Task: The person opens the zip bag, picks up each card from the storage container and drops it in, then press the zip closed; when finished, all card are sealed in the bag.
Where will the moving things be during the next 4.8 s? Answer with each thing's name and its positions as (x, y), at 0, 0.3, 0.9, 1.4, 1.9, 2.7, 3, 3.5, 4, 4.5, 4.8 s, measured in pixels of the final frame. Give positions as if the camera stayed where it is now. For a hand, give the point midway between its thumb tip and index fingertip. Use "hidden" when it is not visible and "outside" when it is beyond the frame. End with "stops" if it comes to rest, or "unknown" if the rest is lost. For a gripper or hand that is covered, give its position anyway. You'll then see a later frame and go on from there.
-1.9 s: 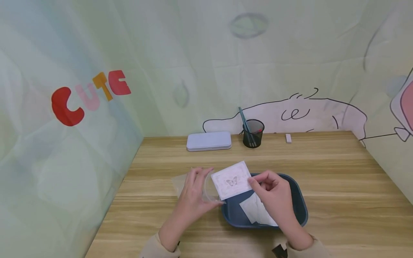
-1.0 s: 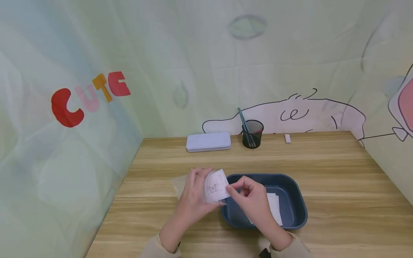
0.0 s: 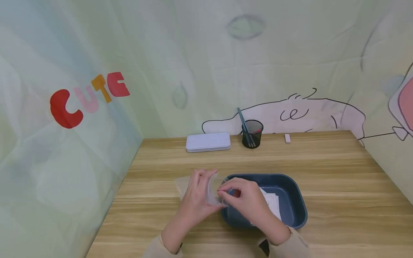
white butterfly card: (271, 205) (271, 205) (271, 205) (264, 205) (263, 203) (250, 187) (244, 181) (238, 177) (229, 183) (222, 189) (216, 191)
right hand: (212, 191) (241, 185) (258, 201) (259, 201) (260, 194) (259, 181) (257, 178) (252, 176) (242, 183) (231, 186) (224, 189)

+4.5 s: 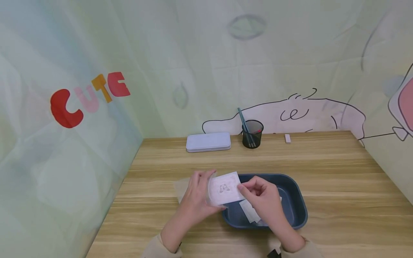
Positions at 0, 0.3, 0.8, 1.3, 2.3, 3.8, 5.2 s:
white butterfly card: (225, 188) (218, 190) (215, 192) (214, 194) hidden hidden hidden
white butterfly card: (269, 208) (269, 208) (269, 208) (269, 208) (268, 207) (270, 205) (247, 180)
right hand: (232, 186) (224, 189) (214, 192) (209, 194) (260, 195) (263, 194) (256, 170)

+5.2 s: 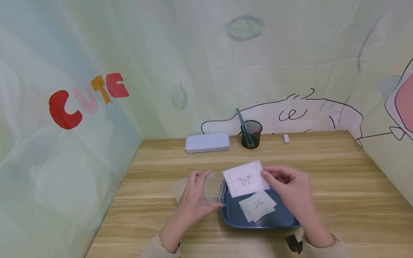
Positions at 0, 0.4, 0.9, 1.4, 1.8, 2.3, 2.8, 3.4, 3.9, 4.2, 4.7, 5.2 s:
white butterfly card: (246, 179) (234, 184) (232, 184) (229, 187) (222, 189) (215, 190) (212, 191) (210, 192) hidden hidden hidden hidden
right hand: (255, 170) (244, 177) (241, 178) (237, 179) (228, 182) (216, 185) (210, 190) (223, 187) (257, 200) (257, 203) (256, 203) (257, 192)

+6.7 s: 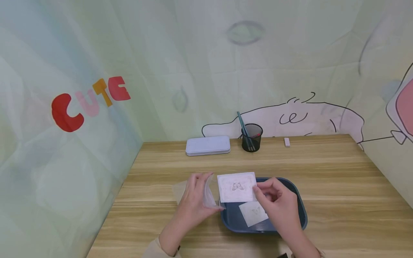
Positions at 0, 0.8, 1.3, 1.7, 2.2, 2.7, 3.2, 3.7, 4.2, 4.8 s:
white butterfly card: (254, 212) (254, 212) (254, 212) (254, 212) (254, 212) (254, 212) (254, 211) (254, 213) (253, 212) (251, 199)
right hand: (246, 187) (225, 190) (215, 193) (211, 196) (239, 188) (256, 205) (256, 206) (256, 208) (254, 206) (252, 189)

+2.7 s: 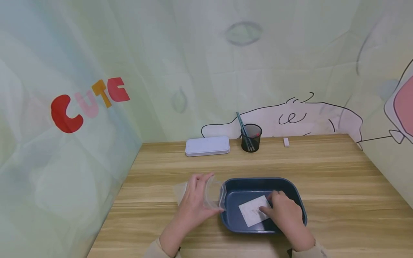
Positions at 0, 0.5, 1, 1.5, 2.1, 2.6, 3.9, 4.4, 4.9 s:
white butterfly card: (255, 211) (253, 211) (252, 213) (251, 212) (247, 200) (238, 185) (213, 194) (212, 197) hidden
right hand: (256, 205) (256, 206) (256, 208) (254, 206) (252, 189) (252, 179) (223, 187) (210, 191) (206, 193)

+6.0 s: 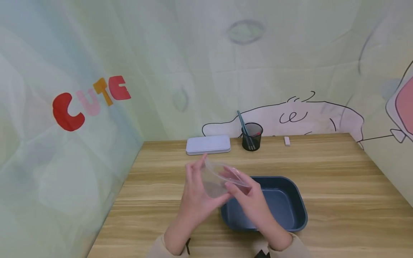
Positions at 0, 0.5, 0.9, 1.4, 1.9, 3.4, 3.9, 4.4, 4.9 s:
clear plastic zip bag: (218, 185) (225, 192) (237, 199) (237, 196) (237, 197) (234, 193) (226, 197) (213, 195) (202, 199)
left hand: (211, 172) (212, 174) (223, 179) (227, 179) (226, 180) (201, 177) (194, 178) (187, 174) (178, 173)
right hand: (218, 175) (228, 175) (231, 179) (232, 179) (232, 179) (249, 175) (241, 176) (227, 179) (214, 181)

